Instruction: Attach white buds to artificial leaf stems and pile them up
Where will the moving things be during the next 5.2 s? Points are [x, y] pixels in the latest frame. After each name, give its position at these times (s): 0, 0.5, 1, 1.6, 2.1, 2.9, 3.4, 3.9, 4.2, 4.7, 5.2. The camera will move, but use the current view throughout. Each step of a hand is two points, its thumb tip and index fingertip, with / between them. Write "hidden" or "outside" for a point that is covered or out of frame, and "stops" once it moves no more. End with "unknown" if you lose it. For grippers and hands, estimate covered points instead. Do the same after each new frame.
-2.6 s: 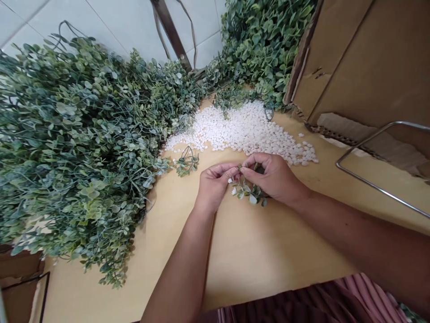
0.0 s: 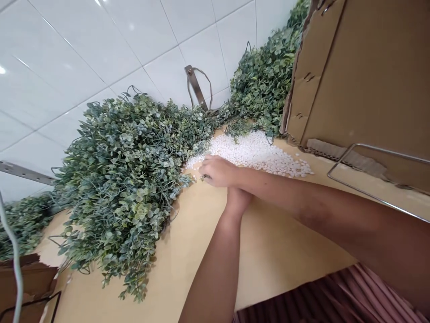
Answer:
small green leaf sprig: [205, 176] [281, 173] [265, 182] [269, 185] [269, 183] [277, 181] [277, 182] [277, 184] [277, 184] [274, 182] [273, 183]
left hand: [249, 168]/[246, 162] [229, 172]/[230, 169] [232, 165]/[233, 166] [263, 182]/[255, 184] [260, 182]/[255, 180] [269, 183]/[263, 179] [266, 184]/[261, 181] [267, 185]/[261, 183] [270, 186]/[262, 185] [265, 184]/[260, 181] [266, 184]/[262, 183]
right hand: [207, 176]/[207, 179] [274, 164]/[278, 165] [260, 184]/[265, 187] [262, 184]/[264, 188] [264, 185]/[262, 185] [268, 183]/[270, 187] [268, 185]/[271, 188] [267, 187]/[269, 190] [265, 188]/[268, 191] [265, 186]/[266, 189] [262, 186]/[264, 188]

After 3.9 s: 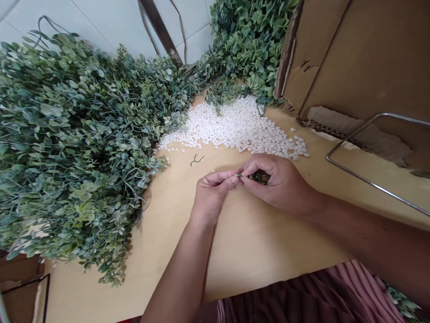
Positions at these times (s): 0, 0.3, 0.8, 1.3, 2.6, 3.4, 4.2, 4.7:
small green leaf sprig: [256, 178] [256, 177] [254, 174] [252, 174] [247, 181] [260, 176] [249, 189] [248, 194]
left hand: [245, 177]/[238, 173] [248, 179]/[240, 175] [242, 175]/[238, 170] [244, 174]/[240, 172] [242, 169]/[232, 169] [239, 169]/[230, 169] [218, 154]/[213, 156] [236, 170]/[233, 169]
right hand: [245, 178]/[247, 183] [244, 179]/[246, 183] [243, 176]/[244, 180] [240, 176]/[243, 179] [243, 171]/[243, 172] [251, 155]/[252, 164] [237, 169]/[251, 180] [238, 178]/[245, 186]

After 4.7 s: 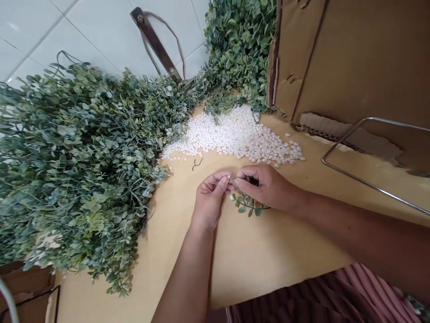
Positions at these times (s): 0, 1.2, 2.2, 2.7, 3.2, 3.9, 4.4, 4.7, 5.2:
small green leaf sprig: [247, 199] [248, 199] [248, 193] [246, 186] [248, 182] [254, 179] [253, 185] stops
left hand: [234, 177]/[232, 175] [242, 183]/[237, 180] [233, 178]/[228, 173] [238, 178]/[234, 181] [242, 181]/[234, 175] [231, 153]/[236, 151] [237, 171]/[229, 168] [239, 174]/[234, 169] [241, 175]/[237, 172]
right hand: [237, 184]/[244, 192] [241, 183]/[247, 191] [238, 176]/[243, 185] [241, 177]/[240, 171] [241, 175]/[240, 173] [248, 169]/[258, 173] [244, 177]/[242, 177] [245, 174]/[243, 176] [247, 176]/[247, 178]

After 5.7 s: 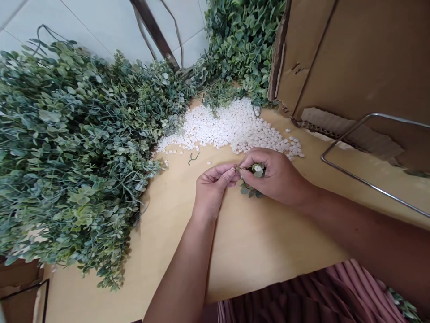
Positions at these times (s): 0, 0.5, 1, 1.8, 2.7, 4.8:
left hand: [239, 169]/[235, 166] [240, 169]/[236, 166] [240, 168]/[235, 166] [237, 167]/[234, 165] [239, 163]/[237, 163] [203, 162]/[208, 159]

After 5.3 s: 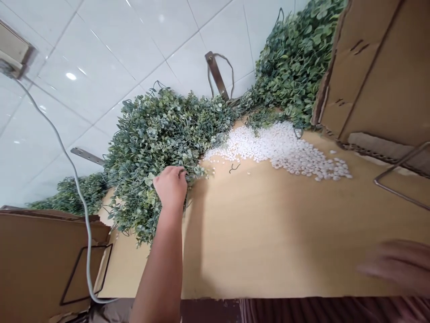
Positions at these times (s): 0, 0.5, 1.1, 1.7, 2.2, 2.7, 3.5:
tangled bunch of leaf sprigs: hidden hidden [217, 179] [220, 172] [225, 178] [208, 179] [234, 159]

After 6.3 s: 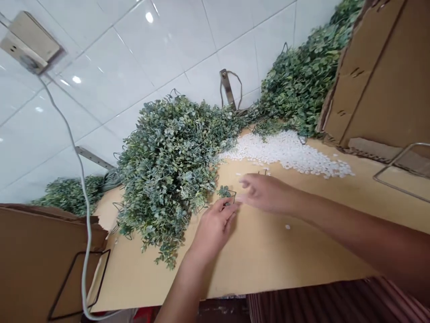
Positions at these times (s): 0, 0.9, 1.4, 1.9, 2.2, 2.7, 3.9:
small green leaf sprig: hidden hidden [332, 210] [314, 207] [311, 207] [297, 207] [301, 205]
small white bud: [288, 226] [288, 226] [290, 225] hidden hidden hidden [285, 186]
left hand: [230, 214]/[240, 207] [188, 200]/[185, 193] [287, 231]/[289, 221] [287, 200]/[284, 199] [285, 185]/[279, 183] [283, 183]/[280, 184] [289, 187]/[285, 185]

